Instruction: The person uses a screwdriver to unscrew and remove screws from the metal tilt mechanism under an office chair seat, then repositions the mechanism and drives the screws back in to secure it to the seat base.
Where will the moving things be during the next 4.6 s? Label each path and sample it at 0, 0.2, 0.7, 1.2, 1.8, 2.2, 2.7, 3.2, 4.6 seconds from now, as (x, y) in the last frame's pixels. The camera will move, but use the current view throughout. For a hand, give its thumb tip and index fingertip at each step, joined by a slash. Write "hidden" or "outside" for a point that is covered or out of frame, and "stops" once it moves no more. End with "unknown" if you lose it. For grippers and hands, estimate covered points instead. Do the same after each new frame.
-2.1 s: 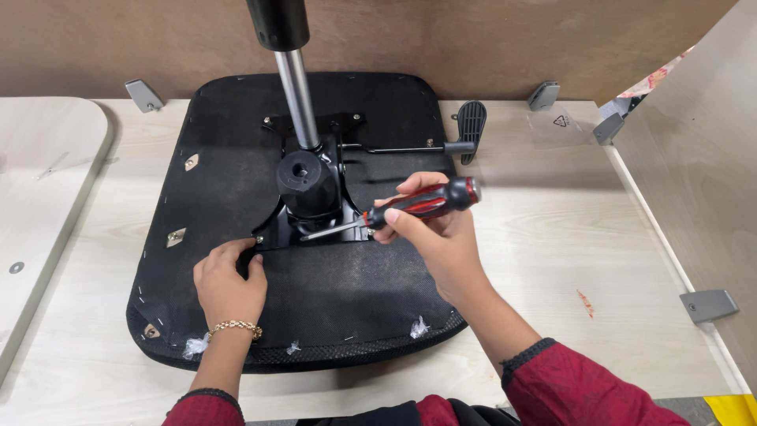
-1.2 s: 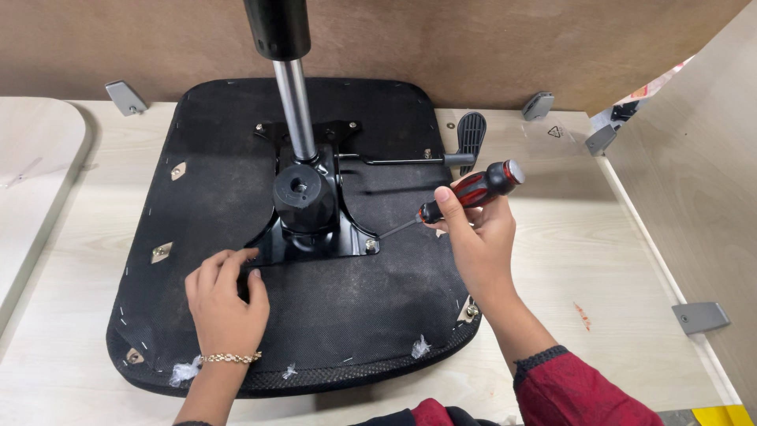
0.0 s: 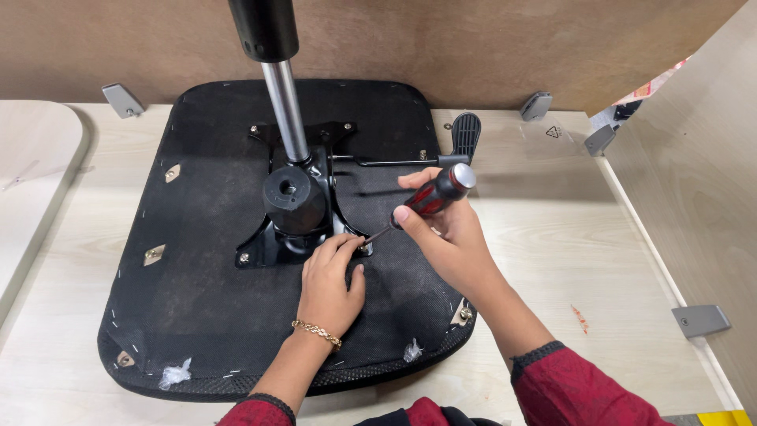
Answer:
red and black screwdriver: (421, 204) (411, 193) (388, 177) (376, 170) (365, 169) (364, 164) (378, 167) (372, 172) (371, 160)
left hand: (359, 269)/(360, 239) (359, 271)/(357, 238) (362, 263)/(358, 240) (374, 210)/(362, 203) (381, 200)/(358, 147) (368, 184)/(361, 161) (395, 194)/(374, 157) (403, 207)/(370, 185) (377, 188)/(367, 162)
right hand: (401, 213)/(410, 184) (393, 213)/(399, 173) (351, 196)/(387, 180) (341, 183)/(374, 167) (344, 178)/(368, 135) (362, 157)/(355, 109) (358, 145)/(398, 123) (354, 153)/(375, 126) (370, 162)/(358, 111)

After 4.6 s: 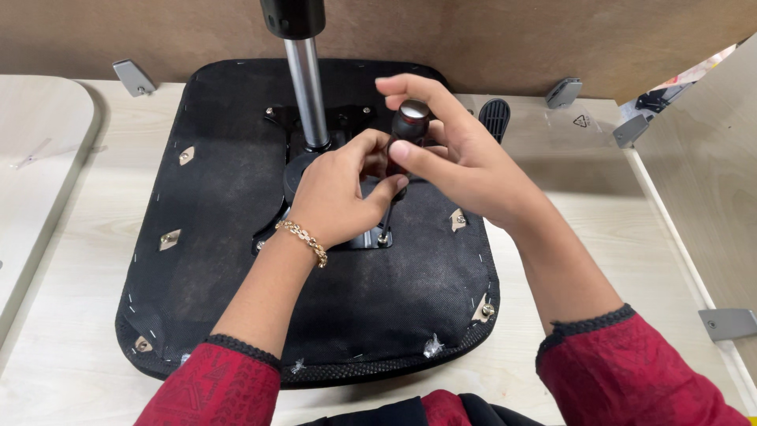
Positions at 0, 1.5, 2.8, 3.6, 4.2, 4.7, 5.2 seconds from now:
red and black screwdriver: (401, 154) (406, 169) (403, 171) (397, 173) stops
left hand: (404, 184)/(394, 155) (418, 195)/(404, 169) (416, 197)/(398, 154) (406, 178)/(405, 159) (392, 162)/(396, 150) (395, 168)/(398, 149) (404, 186)/(398, 158)
right hand: (403, 158)/(393, 101) (392, 130)/(405, 105) (385, 164)/(384, 131) (416, 142)/(396, 116) (396, 146)/(375, 113) (397, 141)/(381, 118) (390, 146)/(371, 100)

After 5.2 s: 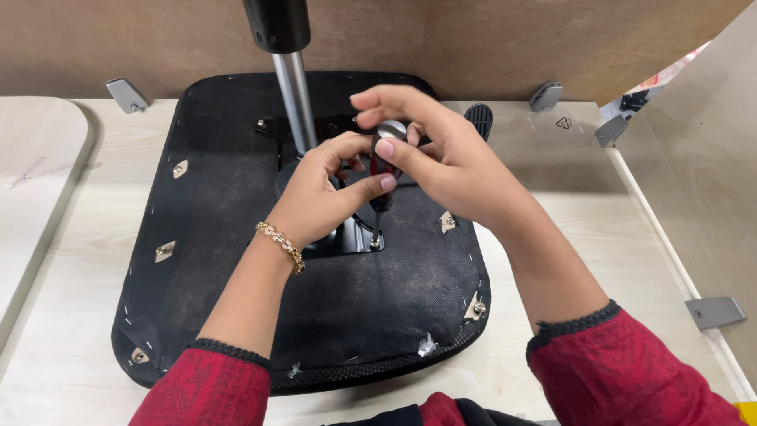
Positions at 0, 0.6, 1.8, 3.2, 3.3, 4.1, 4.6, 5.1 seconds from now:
red and black screwdriver: (383, 175) (389, 179) (395, 173) (406, 180) (404, 178) (396, 175) stops
left hand: (395, 185)/(389, 159) (396, 187)/(387, 170) (410, 204)/(390, 164) (418, 203)/(393, 180) (418, 201)/(388, 182) (416, 197)/(386, 174) (420, 195)/(394, 150) (416, 191)/(393, 171)
right hand: (378, 146)/(360, 103) (388, 153)/(371, 113) (374, 162)/(398, 127) (384, 145)/(408, 153) (382, 142)/(410, 148) (363, 138)/(409, 143) (394, 142)/(386, 127) (403, 142)/(397, 125)

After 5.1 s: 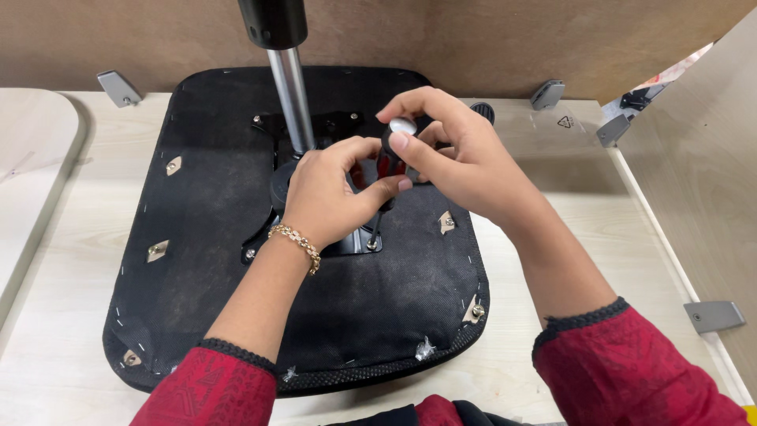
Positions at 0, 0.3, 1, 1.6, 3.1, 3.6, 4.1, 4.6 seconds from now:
left hand: (410, 191)/(387, 170) (408, 193)/(383, 150) (417, 198)/(389, 169) (417, 196)/(387, 171) (408, 186)/(387, 155) (402, 173)/(383, 150) (408, 179)/(385, 143) (381, 154)/(387, 144)
right hand: (396, 143)/(390, 125) (371, 158)/(393, 135) (367, 148)/(388, 130) (369, 151)/(401, 129) (395, 135)/(375, 114) (414, 107)/(393, 113) (376, 137)/(391, 116) (372, 142)/(395, 123)

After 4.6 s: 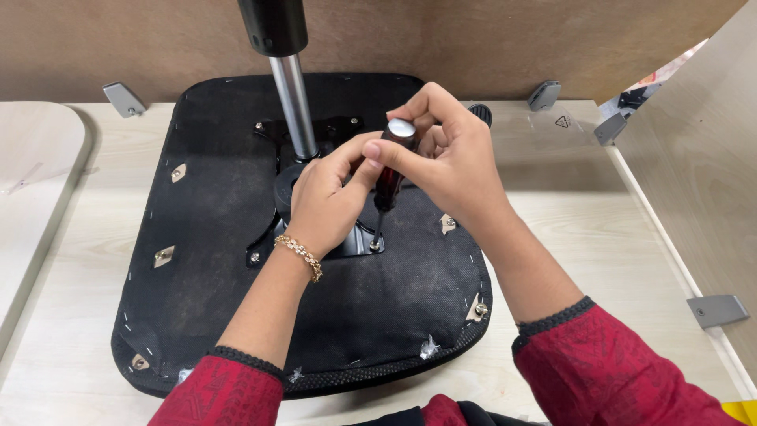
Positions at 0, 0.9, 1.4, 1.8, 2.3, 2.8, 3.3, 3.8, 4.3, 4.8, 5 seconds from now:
red and black screwdriver: (389, 178) (386, 172) (391, 173) (408, 175) (450, 179) (562, 214) (579, 236) (585, 242) (565, 247) (548, 248) (553, 245)
left hand: (383, 156)/(388, 146) (398, 165)/(388, 151) (409, 190)/(387, 159) (407, 199)/(400, 172) (390, 198)/(401, 175) (466, 289)/(468, 278) (494, 309)/(487, 298) (495, 313)/(490, 301) (494, 315)/(493, 304) (479, 270)/(481, 245) (525, 278)/(522, 236)
right hand: (374, 144)/(396, 126) (400, 153)/(387, 115) (386, 156)/(382, 129) (405, 189)/(404, 133) (463, 155)/(469, 142) (577, 179)/(583, 171) (584, 207)/(586, 198) (590, 216)/(592, 199) (558, 239)/(543, 191) (504, 242)/(540, 221) (519, 230)/(550, 229)

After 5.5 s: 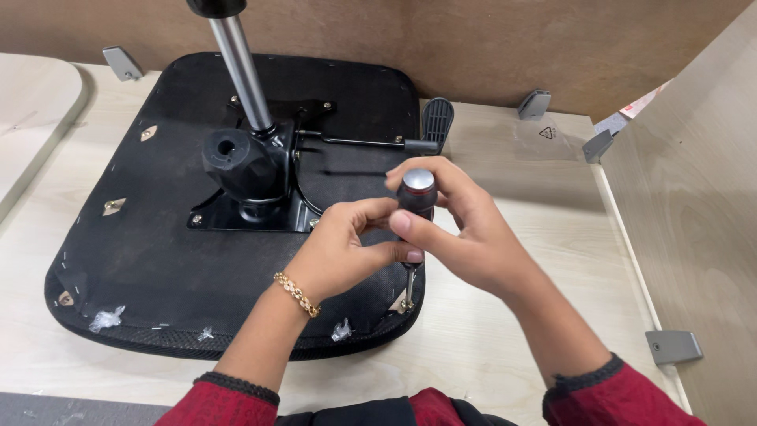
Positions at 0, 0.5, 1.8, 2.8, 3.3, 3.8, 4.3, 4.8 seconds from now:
red and black screwdriver: (415, 225) (402, 226) (436, 228) (435, 226) (431, 233) (433, 237) (429, 229) (424, 233)
left hand: (418, 259)/(420, 227) (423, 265)/(417, 237) (446, 264)/(432, 224) (436, 257)/(429, 235) (432, 262)/(426, 220) (437, 273)/(434, 239) (449, 267)/(431, 205) (430, 267)/(428, 244)
right hand: (397, 220)/(396, 186) (393, 237)/(402, 178) (406, 216)/(441, 183) (416, 227)/(433, 179) (413, 245)/(428, 190) (410, 241)/(427, 199) (411, 231)/(410, 195) (426, 236)/(418, 197)

